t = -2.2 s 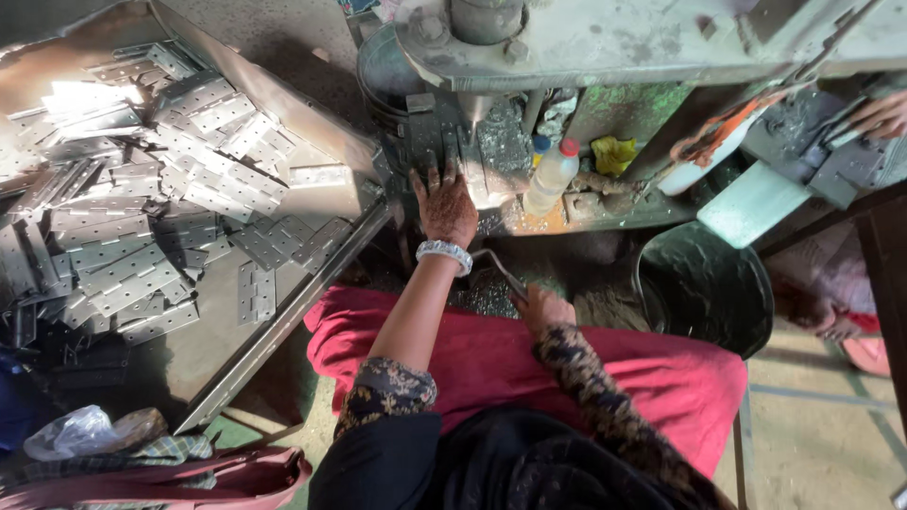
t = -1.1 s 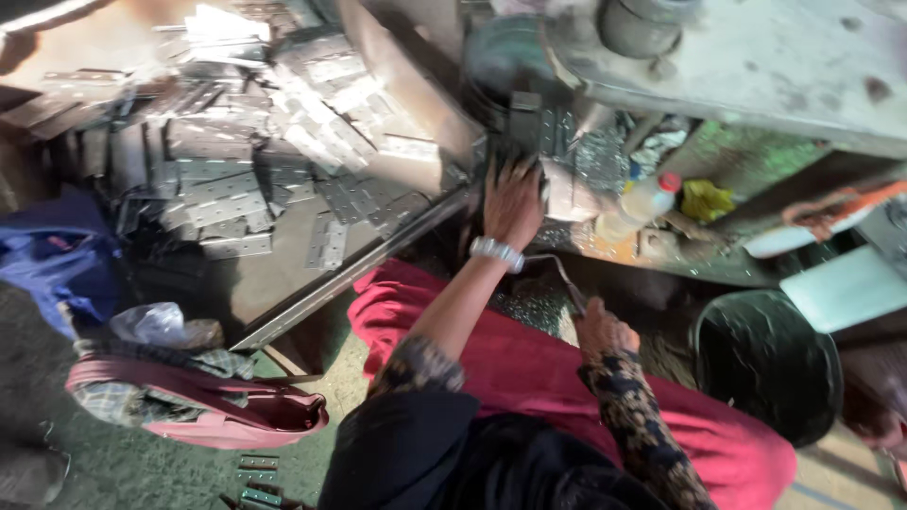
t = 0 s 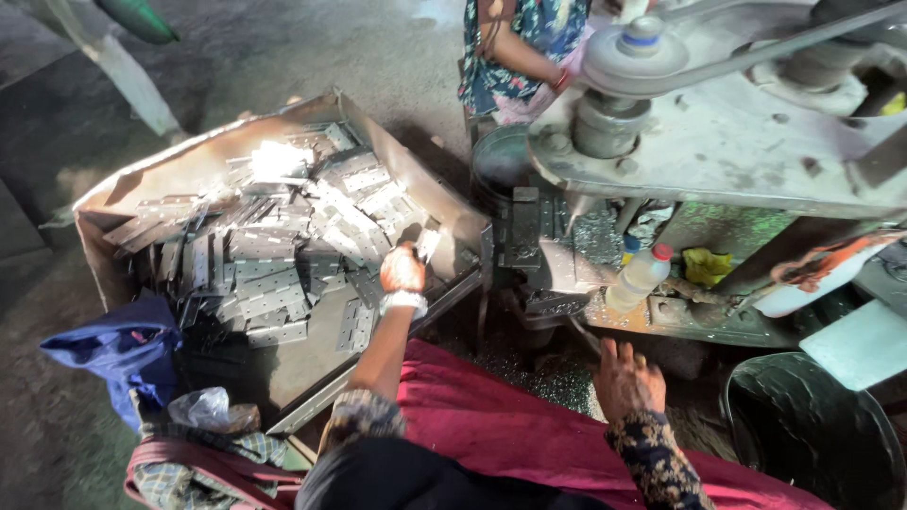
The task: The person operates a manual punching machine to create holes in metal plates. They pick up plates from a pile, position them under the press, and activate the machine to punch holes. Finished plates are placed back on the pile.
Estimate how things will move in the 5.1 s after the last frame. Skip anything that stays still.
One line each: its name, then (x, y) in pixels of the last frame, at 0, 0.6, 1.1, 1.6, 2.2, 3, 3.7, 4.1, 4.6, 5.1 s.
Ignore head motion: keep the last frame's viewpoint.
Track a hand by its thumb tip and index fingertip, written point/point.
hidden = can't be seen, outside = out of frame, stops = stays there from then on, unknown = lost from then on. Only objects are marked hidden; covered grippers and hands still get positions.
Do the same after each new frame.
bent metal press lever: (585, 334) (584, 350) (586, 355) (582, 352) (581, 373) (580, 356) (584, 362) (577, 332) (578, 333) (581, 372)
small stack of hinge plates: (422, 244) (550, 271) (526, 232) (526, 232) (526, 232) (526, 232) (525, 227) (559, 262) (537, 251) (554, 252)
left hand: (420, 251)/(420, 244) (554, 289)/(551, 277) (569, 291)/(561, 264) (564, 303)/(555, 275) (557, 279)/(547, 257) (553, 268)/(547, 250) (552, 260)/(550, 247) (557, 284)/(565, 268) (554, 292)/(547, 280) (560, 281)/(549, 260)
right hand: (597, 365)/(613, 347) (592, 377)/(607, 368) (594, 377)/(607, 373) (589, 378)/(604, 372) (579, 392)/(600, 397) (582, 383)/(607, 388) (586, 381)/(605, 379) (585, 356)/(600, 352) (584, 361)/(606, 351) (581, 387)/(604, 395)

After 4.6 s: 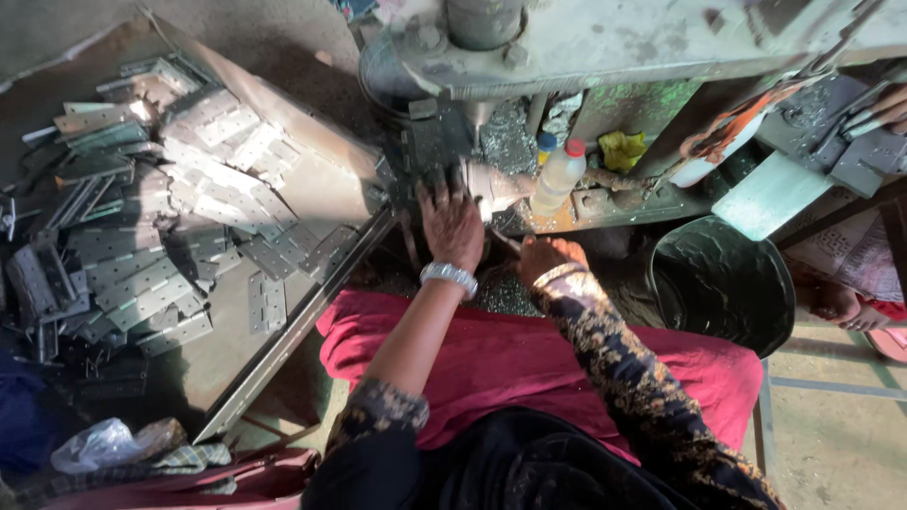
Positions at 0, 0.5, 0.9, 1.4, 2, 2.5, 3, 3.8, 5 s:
bent metal press lever: (506, 242) (516, 278) (515, 276) (515, 276) (527, 258) (523, 240) (514, 245) (507, 246) (515, 276)
small stack of hinge plates: (442, 167) (462, 164) (464, 154) (460, 147) (458, 131) (458, 131) (458, 131) hidden hidden
small stack of hinge plates: hidden hidden hidden hidden hidden (255, 198) (299, 211) (452, 170) (459, 150)
left hand: (473, 206)/(464, 195) (477, 193)/(462, 172) (475, 183)/(464, 168) (471, 179)/(462, 167) (445, 205)/(437, 187) (289, 207)/(251, 205) (305, 224)/(302, 219) (477, 199)/(458, 184) (468, 192)/(460, 171)
right hand: (515, 268)/(535, 253) (518, 293)/(541, 294) (519, 300)/(541, 299) (517, 296)/(539, 292) (532, 280)/(555, 270) (529, 253)/(550, 244) (521, 259)/(541, 247) (516, 268)/(536, 258) (516, 295)/(536, 290)

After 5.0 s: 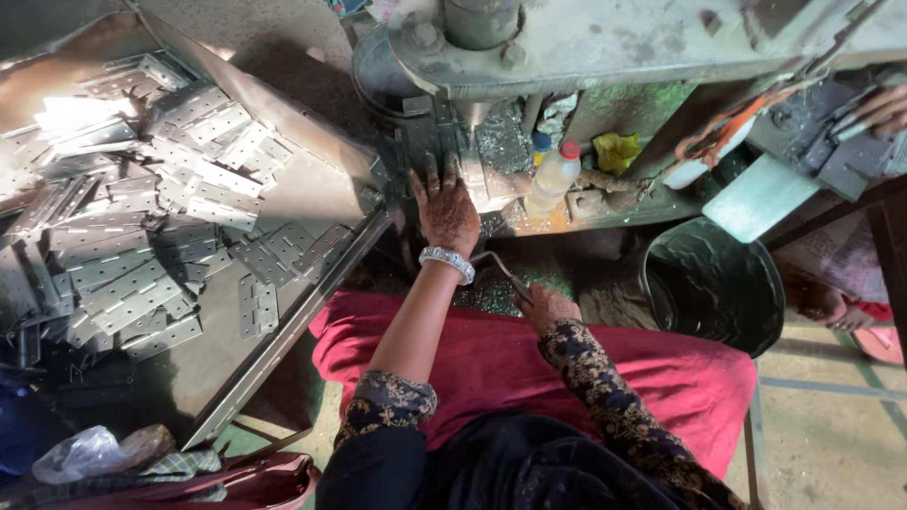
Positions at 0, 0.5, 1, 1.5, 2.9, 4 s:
bent metal press lever: (509, 276) (506, 274) (510, 269) (506, 243) (507, 256) (511, 276)
small stack of hinge plates: (453, 150) (451, 143) (443, 134) (467, 150) (459, 153) (446, 132)
left hand: (462, 193)/(454, 171) (459, 177)/(450, 163) (458, 169)/(452, 155) (483, 173)/(481, 159) (468, 185)/(454, 172) (469, 169)/(458, 154)
right hand: (510, 295)/(530, 290) (509, 292)/(531, 293) (512, 287)/(532, 276) (509, 239)/(530, 228) (511, 284)/(535, 287) (517, 303)/(536, 296)

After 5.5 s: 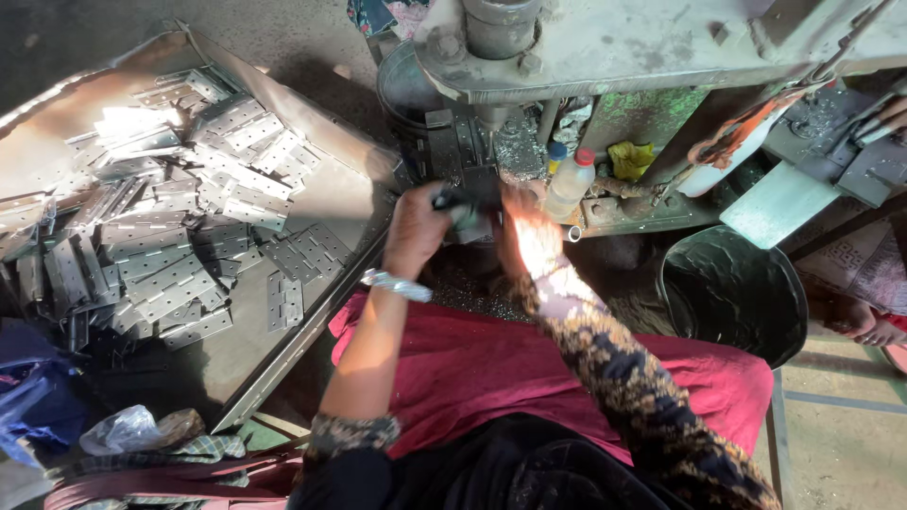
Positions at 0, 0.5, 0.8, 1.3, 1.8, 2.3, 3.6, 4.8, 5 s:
bent metal press lever: hidden (525, 264) (528, 288) (525, 284) (525, 277) (525, 265) (526, 287) (523, 276) (527, 276)
small stack of hinge plates: (471, 198) (463, 179) (474, 172) (472, 163) (469, 147) (461, 151) (481, 173) (476, 156) (474, 155)
left hand: (455, 218)/(458, 201) (494, 211)/(480, 202) (491, 198)/(473, 183) (487, 201)/(478, 182) (481, 186)/(471, 172) stops
right hand: (496, 228)/(504, 195) (537, 285)/(550, 273) (527, 308)/(549, 306) (528, 302)/(550, 303) (530, 301)/(551, 299) (528, 276)/(548, 263) (527, 310)/(546, 308) (528, 296)/(547, 303) (530, 294)/(550, 293)

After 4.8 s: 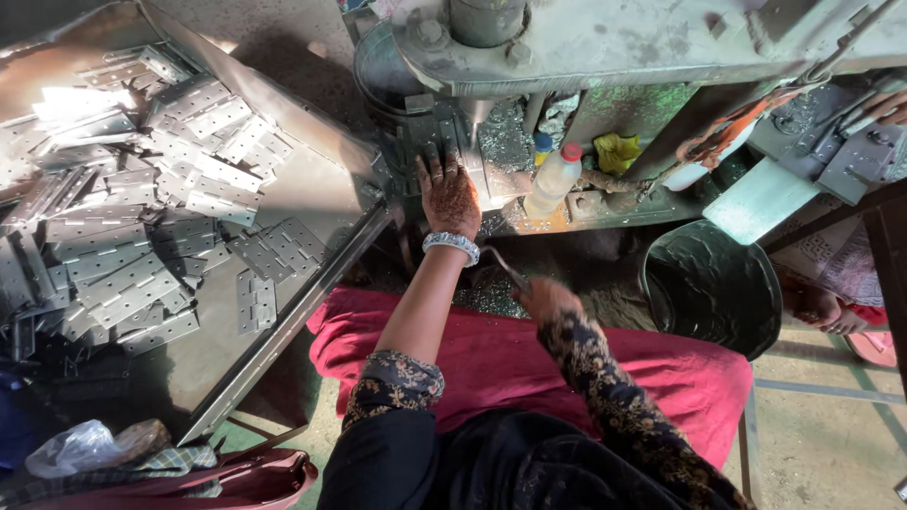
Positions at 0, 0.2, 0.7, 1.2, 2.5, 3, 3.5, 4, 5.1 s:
bent metal press lever: (506, 268) (510, 268) (510, 258) (516, 265) (511, 243) (504, 244) (499, 244) (503, 248) (502, 260)
small stack of hinge plates: hidden hidden hidden hidden (310, 198) (331, 208) (349, 209) (435, 159) (449, 150)
left hand: (465, 180)/(453, 160) (466, 182)/(455, 162) (465, 176)/(454, 155) (442, 194)/(444, 172) (334, 223)/(302, 192) (334, 223)/(311, 200) (348, 211)/(335, 202) (468, 202)/(455, 196) (463, 188)/(454, 166)
right hand: (510, 289)/(530, 295) (512, 287)/(533, 285) (511, 282)/(534, 283) (525, 287)/(543, 271) (520, 252)/(537, 238) (517, 256)/(531, 245) (505, 258)/(522, 244) (501, 271)/(523, 250) (508, 286)/(528, 284)

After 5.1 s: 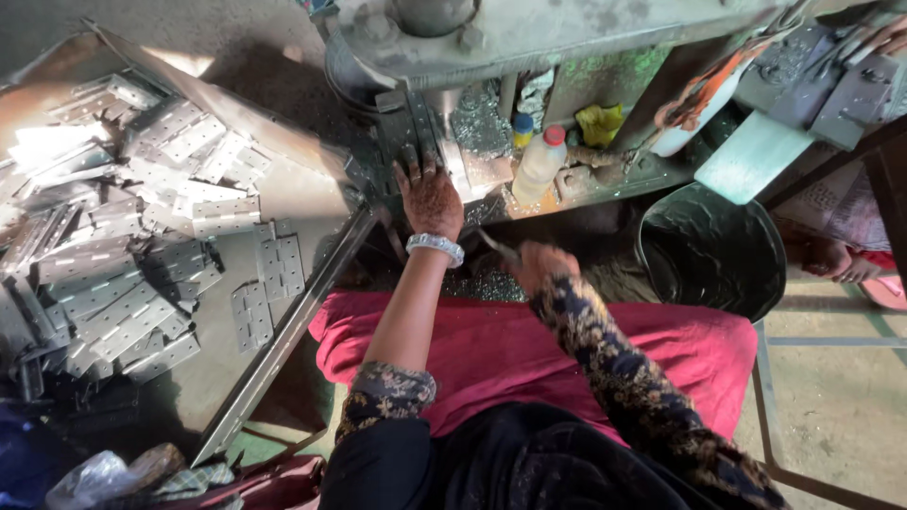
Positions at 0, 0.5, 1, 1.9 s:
bent metal press lever: (496, 246) (501, 268) (501, 274) (480, 234)
left hand: (447, 179)/(436, 158) (439, 171)/(430, 153) (435, 158)/(427, 146) (436, 177)/(422, 160)
right hand: (505, 272)/(526, 267) (505, 285)/(524, 280) (504, 295)/(518, 287) (485, 246)/(501, 236)

